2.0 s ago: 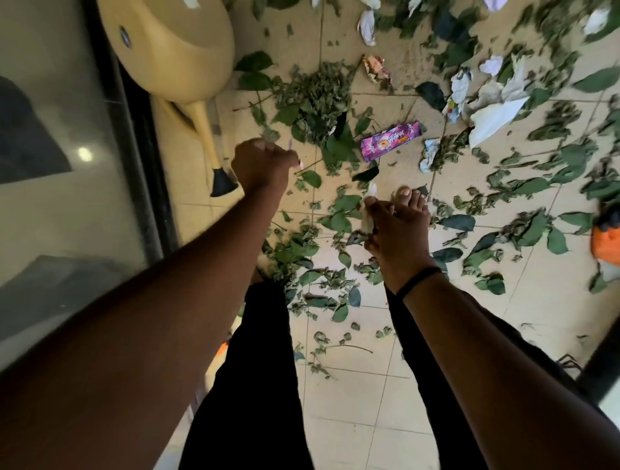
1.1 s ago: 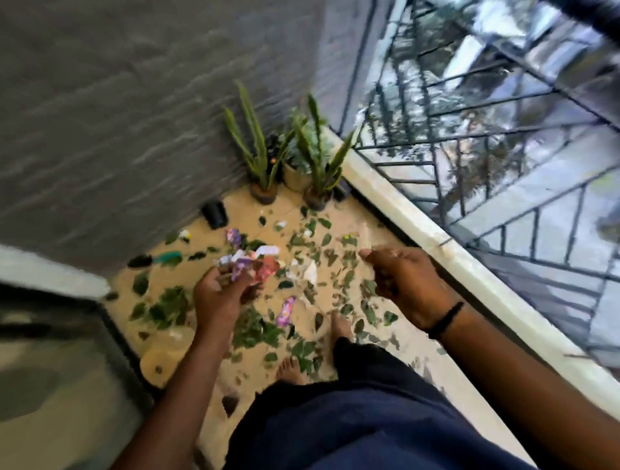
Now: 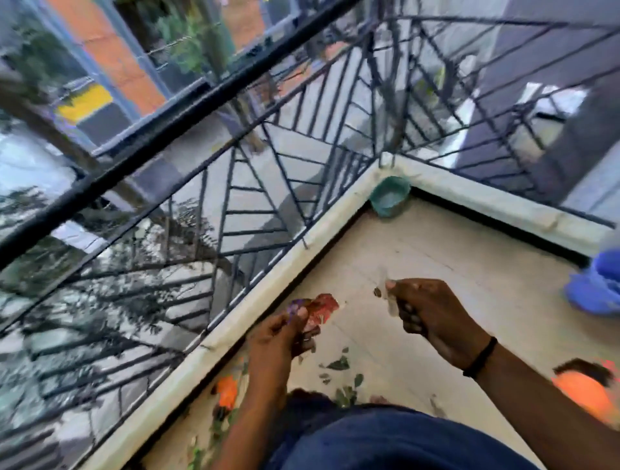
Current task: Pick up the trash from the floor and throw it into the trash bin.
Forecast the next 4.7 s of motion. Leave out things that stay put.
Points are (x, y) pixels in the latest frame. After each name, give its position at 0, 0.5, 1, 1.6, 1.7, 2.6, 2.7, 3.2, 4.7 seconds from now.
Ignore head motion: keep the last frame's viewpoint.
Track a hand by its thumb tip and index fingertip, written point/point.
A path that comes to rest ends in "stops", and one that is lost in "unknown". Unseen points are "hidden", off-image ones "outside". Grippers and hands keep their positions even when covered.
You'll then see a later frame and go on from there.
red and purple wrapper: (316, 310) (394, 200) (505, 124) outside outside outside hidden hidden hidden
thin whitish paper scrap: (388, 291) (477, 205) outside outside outside outside outside hidden hidden
left hand: (307, 310)/(314, 312) (383, 195)/(388, 192) (505, 107)/(511, 108) outside outside (611, 236)/(612, 237) (588, 234)/(587, 235) outside outside/(619, 420)
right hand: (393, 284)/(389, 300) (480, 202)/(465, 209) outside outside outside outside outside outside (441, 341)/(460, 343)

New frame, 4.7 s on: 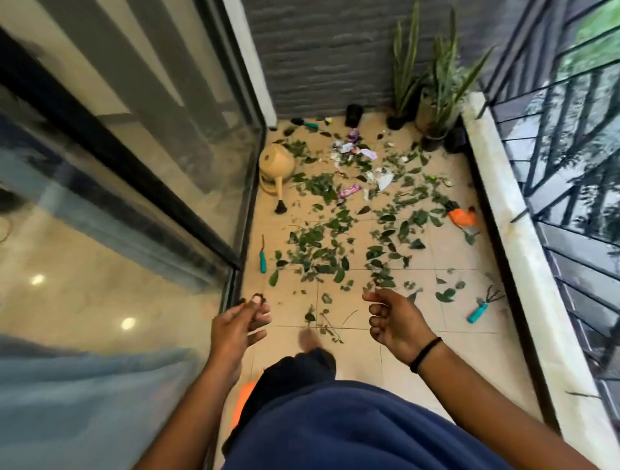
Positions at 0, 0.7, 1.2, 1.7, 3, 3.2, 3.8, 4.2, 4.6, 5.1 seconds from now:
left hand: (258, 303)/(265, 311) (333, 140)/(338, 141) (363, 127)/(364, 130) (348, 188)/(341, 192) (326, 187)/(327, 186) (325, 175)/(326, 175) (341, 149)/(342, 148) (347, 150)/(344, 152) (349, 182)/(349, 182) (357, 181)/(352, 180)
right hand: (376, 293)/(364, 301) (379, 132)/(367, 138) (378, 118)/(371, 122) (357, 151)/(358, 154) (347, 155)/(353, 158) (347, 151)/(352, 155) (344, 144)/(344, 149) (347, 149)/(346, 151) (353, 153)/(350, 156) (351, 140)/(355, 140)

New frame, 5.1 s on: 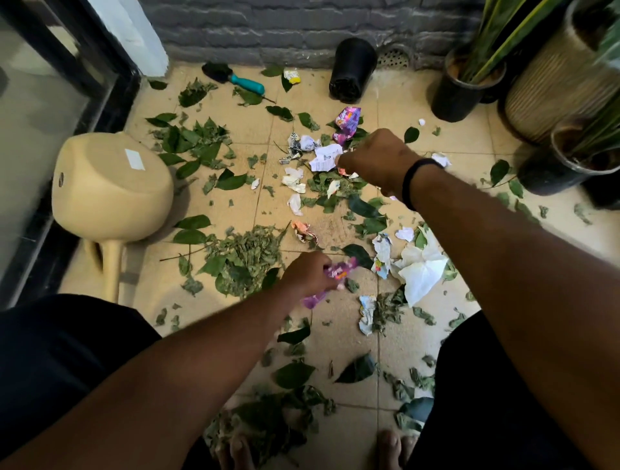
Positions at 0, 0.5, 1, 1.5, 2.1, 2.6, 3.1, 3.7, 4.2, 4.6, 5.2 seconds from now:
pink Jim Jam biscuit wrapper: (332, 278) (343, 168) (361, 167) (360, 164) (368, 169) (418, 176) (404, 172) (372, 178) (323, 143) (317, 134) (334, 382)
crumpled orange and white wrapper: (304, 232) (308, 232) (312, 233) hidden hidden hidden hidden hidden (235, 197) (222, 176) outside
small white paper scrap: (294, 204) (294, 204) (294, 204) (294, 204) (294, 204) (294, 204) (294, 204) (295, 202) (254, 150) (233, 119) (266, 362)
left hand: (343, 277)/(328, 273) (338, 149)/(350, 164) (298, 235)/(317, 217) (319, 204)/(312, 205) (352, 280)/(361, 281) (373, 258)/(382, 246) (348, 232)/(355, 227) (293, 223)/(289, 209) (249, 174)/(249, 170) (236, 149)/(235, 139) (270, 436)/(274, 400)
right hand: (337, 156)/(353, 161) (342, 168)/(359, 167) (361, 168)/(374, 161) (362, 164)/(371, 168) (370, 160)/(378, 150) (423, 169)/(432, 164) (404, 171)/(415, 162) (373, 173)/(384, 164) (331, 144)/(335, 149) (329, 135)/(336, 152) (362, 398)/(365, 418)

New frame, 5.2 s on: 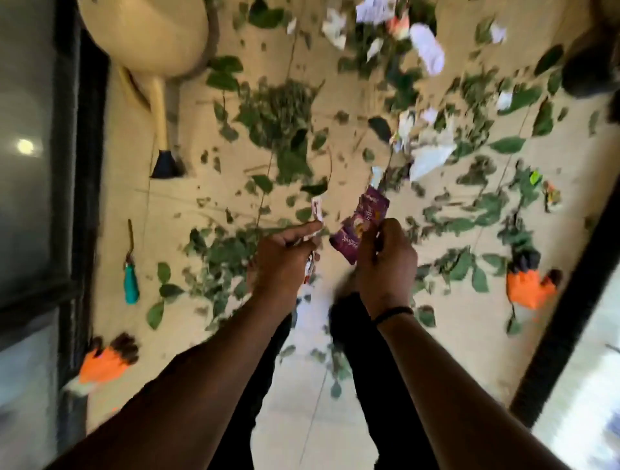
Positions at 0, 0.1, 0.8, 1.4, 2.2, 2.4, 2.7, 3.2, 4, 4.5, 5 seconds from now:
pink Jim Jam biscuit wrapper: (360, 225) (367, 283) hidden hidden hidden hidden outside outside outside outside outside
crumpled orange and white wrapper: (310, 266) (312, 283) hidden hidden hidden hidden hidden outside outside outside outside
small white paper scrap: (317, 208) (321, 269) hidden hidden hidden hidden hidden outside outside hidden hidden
left hand: (314, 247)/(320, 230) (307, 295)/(318, 275) unknown
right hand: (374, 235)/(373, 244) (381, 296)/(379, 286) unknown

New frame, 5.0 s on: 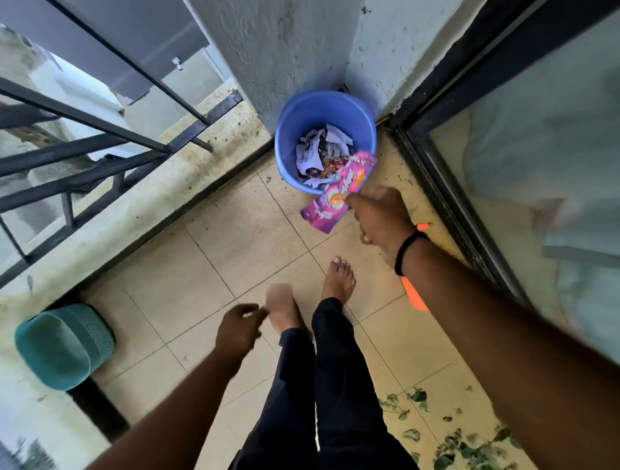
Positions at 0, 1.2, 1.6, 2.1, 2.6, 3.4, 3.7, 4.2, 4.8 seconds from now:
pink Jim Jam biscuit wrapper: (339, 192) (322, 171) (322, 171) hidden hidden hidden hidden hidden hidden
left hand: (269, 307)/(263, 312) (329, 343)/(330, 377) unknown
right hand: (346, 192)/(352, 203) (594, 372)/(494, 342) unknown

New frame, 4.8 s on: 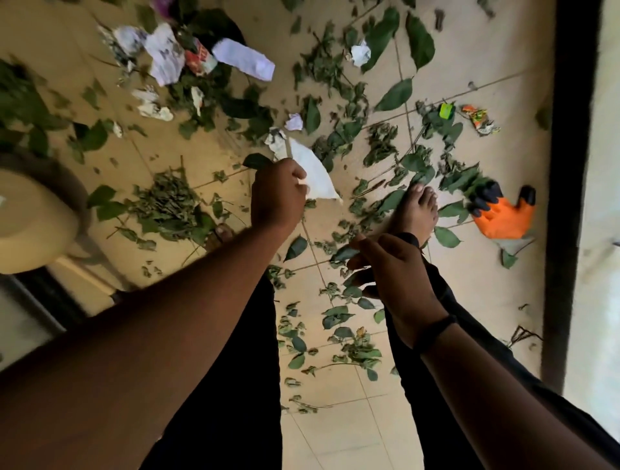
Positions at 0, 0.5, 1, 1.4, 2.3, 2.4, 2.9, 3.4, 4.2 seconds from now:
large white tissue: (312, 172) (320, 201) (340, 236) (365, 247) (359, 230) (365, 237) (457, 283) hidden hidden
white paper scrap with colourful print: (277, 144) (277, 144) (277, 144) (277, 144) (281, 144) (284, 156) (370, 262) hidden hidden
left hand: (304, 190)/(298, 172) (310, 217)/(307, 226) (293, 243)/(298, 252) (286, 204)/(272, 199) (279, 146)/(263, 145) (281, 153)/(264, 153) (391, 261)/(351, 270) unknown
right hand: (357, 236)/(349, 251) (323, 267)/(337, 250) (355, 250)/(359, 278) (371, 246)/(378, 273) (373, 234)/(373, 256) (366, 235)/(370, 257) (511, 315)/(480, 298) unknown

